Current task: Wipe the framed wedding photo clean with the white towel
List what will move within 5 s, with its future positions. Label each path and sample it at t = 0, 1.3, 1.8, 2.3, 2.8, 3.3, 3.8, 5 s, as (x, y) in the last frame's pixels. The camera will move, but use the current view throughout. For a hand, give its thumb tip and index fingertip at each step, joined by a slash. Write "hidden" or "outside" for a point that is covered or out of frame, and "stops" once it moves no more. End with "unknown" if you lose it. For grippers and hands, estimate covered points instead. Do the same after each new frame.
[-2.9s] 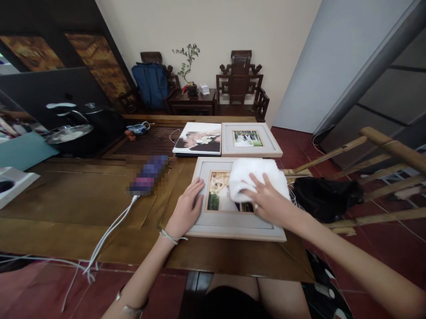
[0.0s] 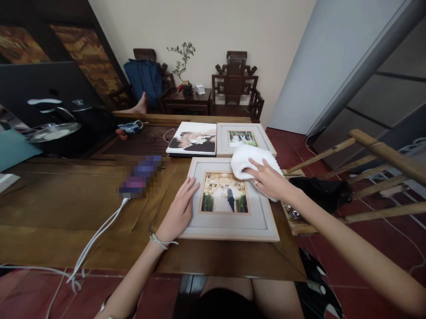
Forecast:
white towel: (255, 166) (256, 222) (227, 170) (244, 158) (268, 223) (256, 170) (257, 212) (243, 164)
right hand: (256, 178)/(241, 173) (262, 251)/(241, 241) (222, 186)/(210, 180) (243, 171)/(231, 168) (281, 249)/(253, 243) (255, 184)/(241, 175) (258, 237)/(236, 223) (242, 179)/(225, 172)

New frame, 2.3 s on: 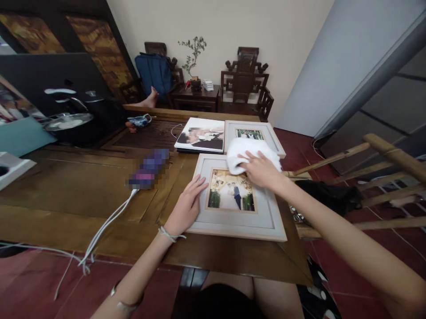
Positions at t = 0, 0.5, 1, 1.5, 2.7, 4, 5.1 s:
white towel: (253, 157) (277, 224) (265, 170) (264, 212) (252, 163) (284, 207) (254, 181)
right hand: (251, 171)/(239, 166) (289, 252)/(260, 243) (263, 184)/(249, 175) (265, 238)/(243, 222) (249, 178)/(232, 170) (279, 234)/(265, 231) (247, 197)/(232, 192)

